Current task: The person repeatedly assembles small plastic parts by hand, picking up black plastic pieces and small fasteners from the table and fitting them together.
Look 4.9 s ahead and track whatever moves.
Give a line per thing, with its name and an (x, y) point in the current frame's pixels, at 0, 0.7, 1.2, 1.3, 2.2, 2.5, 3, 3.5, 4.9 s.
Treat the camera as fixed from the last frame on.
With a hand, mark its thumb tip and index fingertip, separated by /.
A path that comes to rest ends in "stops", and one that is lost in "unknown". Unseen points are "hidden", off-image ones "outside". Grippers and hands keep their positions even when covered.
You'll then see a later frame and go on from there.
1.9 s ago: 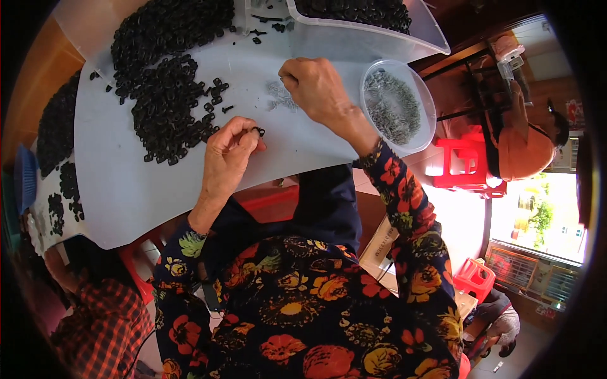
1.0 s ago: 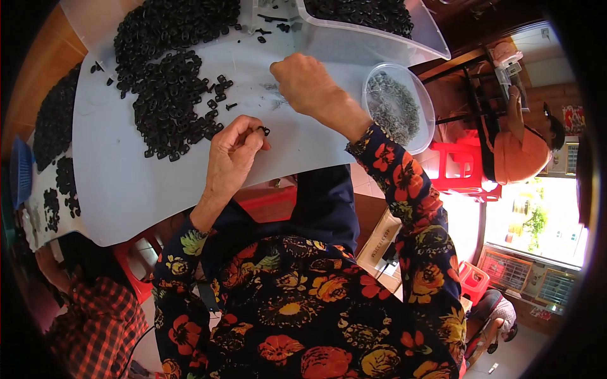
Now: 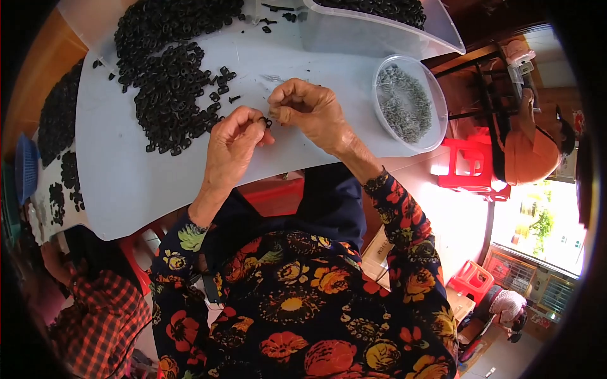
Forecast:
small black plastic ring piece: (267, 122) (267, 122) (265, 120) (264, 119) (260, 122) (267, 122) (265, 125) (278, 105) (267, 112)
tiny metal spring: (271, 113) (268, 116) (264, 115) hidden hidden hidden hidden (279, 101) (269, 106)
left hand: (261, 122)/(265, 125) (262, 123)/(267, 124) (261, 123)/(264, 122) (261, 124)/(264, 122) (262, 125)/(263, 123) (232, 103)/(234, 94) (213, 90)/(226, 78) (263, 104)/(269, 103) (253, 99)/(264, 108)
right hand: (276, 111)/(273, 102) (274, 115)/(270, 103) (271, 114)/(267, 111) (270, 113)/(268, 113) (265, 119)/(271, 119) (270, 123)/(272, 121) (268, 126)/(272, 123) (282, 106)/(276, 103) (276, 110)/(276, 101)

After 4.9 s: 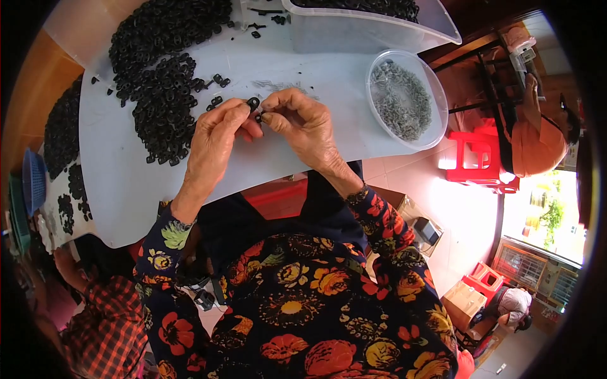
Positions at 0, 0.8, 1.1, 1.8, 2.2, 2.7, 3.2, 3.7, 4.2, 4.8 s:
black oval plastic shell: (252, 104) (261, 108) (258, 114) (261, 117) (263, 115) (265, 113) (264, 110) (273, 72) hidden hidden
left hand: (244, 106)/(257, 114) (252, 109)/(252, 114) (248, 106)/(251, 115) (251, 110)/(250, 121) (254, 110)/(249, 123) (254, 108)/(250, 120) (257, 101)/(252, 115) (253, 107)/(254, 123) (191, 84)/(192, 77) (247, 81)/(253, 75)
right hand: (268, 115)/(267, 107) (269, 116)/(266, 100) (258, 131)/(258, 102) (260, 131)/(266, 112) (260, 126)/(266, 107) (260, 123)/(268, 110) (264, 120)/(265, 105) (276, 81)/(280, 62) (288, 92)/(291, 81) (291, 102)/(292, 97)

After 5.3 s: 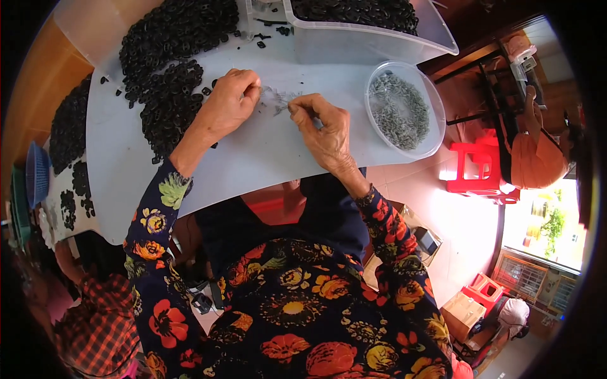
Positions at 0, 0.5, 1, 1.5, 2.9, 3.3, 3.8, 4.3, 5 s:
left hand: (256, 91)/(252, 92) (267, 110)/(271, 109) (209, 104)/(212, 96) (209, 82)/(213, 75) (257, 115)/(264, 119) (216, 77)/(219, 76) (229, 89)/(228, 87) (233, 95)/(232, 90) (269, 118)/(277, 119)
right hand: (295, 109)/(296, 105) (278, 114)/(276, 105) (284, 116)/(285, 111) (290, 109)/(287, 104) (273, 118)/(274, 116) (274, 118)/(275, 117) (272, 117)/(274, 118) (272, 117)/(273, 117) (284, 100)/(282, 105)

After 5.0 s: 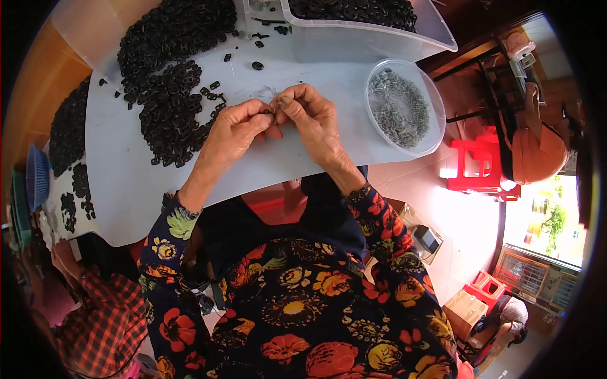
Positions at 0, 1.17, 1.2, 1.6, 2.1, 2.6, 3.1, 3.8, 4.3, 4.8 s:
right hand: (282, 99)/(279, 103) (277, 104)/(275, 107) (277, 104)/(276, 107) (277, 104)/(275, 107) (275, 109)/(275, 111) (283, 101)/(281, 106) (288, 97)/(284, 104) (283, 104)/(278, 108) (285, 102)/(281, 105) (278, 106)/(278, 109)

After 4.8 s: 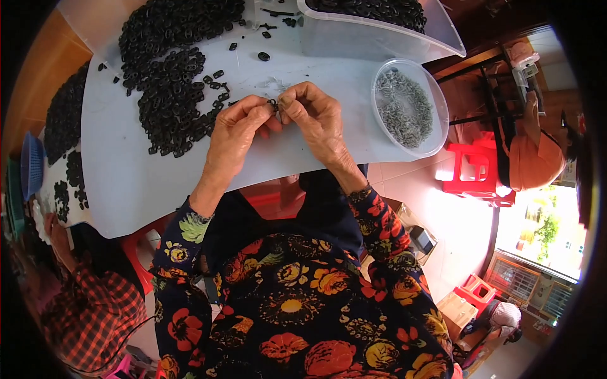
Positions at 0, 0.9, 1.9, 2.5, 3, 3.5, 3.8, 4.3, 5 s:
small black plastic ring piece: (273, 105) (280, 111) (277, 114) (279, 116) (280, 117) (279, 114) stops
left hand: (269, 109)/(279, 114) (278, 115)/(273, 129) (273, 117)/(263, 131) (274, 121)/(264, 131) (274, 120)/(267, 132) (273, 118)/(268, 131) (274, 118)/(271, 130) (267, 106)/(265, 113) (257, 61)/(250, 56)
right hand: (285, 99)/(284, 102) (289, 98)/(289, 101) (283, 103)/(284, 109) (284, 108)/(285, 115) (286, 103)/(284, 110) (283, 102)/(284, 111) (280, 101)/(281, 110) (284, 109)/(285, 109) (282, 113)/(280, 113)

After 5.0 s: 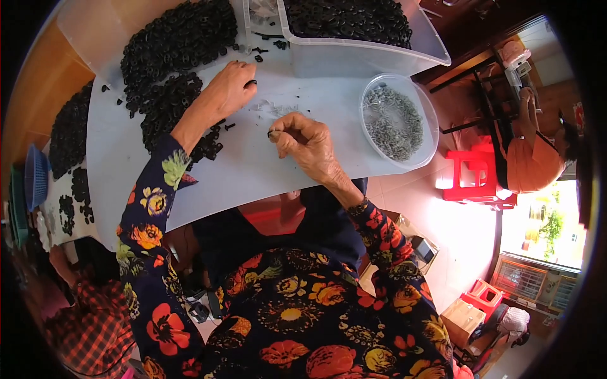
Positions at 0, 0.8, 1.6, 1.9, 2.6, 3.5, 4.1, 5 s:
black oval plastic shell: (250, 83) (266, 123) (260, 120) (263, 120) (268, 123) (269, 134) (272, 137) hidden
left hand: (251, 84)/(243, 80) (258, 124)/(267, 122) (251, 121)/(259, 128) (255, 121)/(262, 127) (261, 125)/(262, 133) (259, 128)/(258, 137) (262, 132)/(259, 144) (222, 65)/(222, 63)
right hand: (275, 135)/(273, 135) (279, 125)/(278, 123) (274, 130)/(271, 123) (272, 133)/(274, 124) (274, 132)/(274, 117) (265, 146)/(271, 129) (270, 145)/(274, 133) (288, 119)/(291, 111)

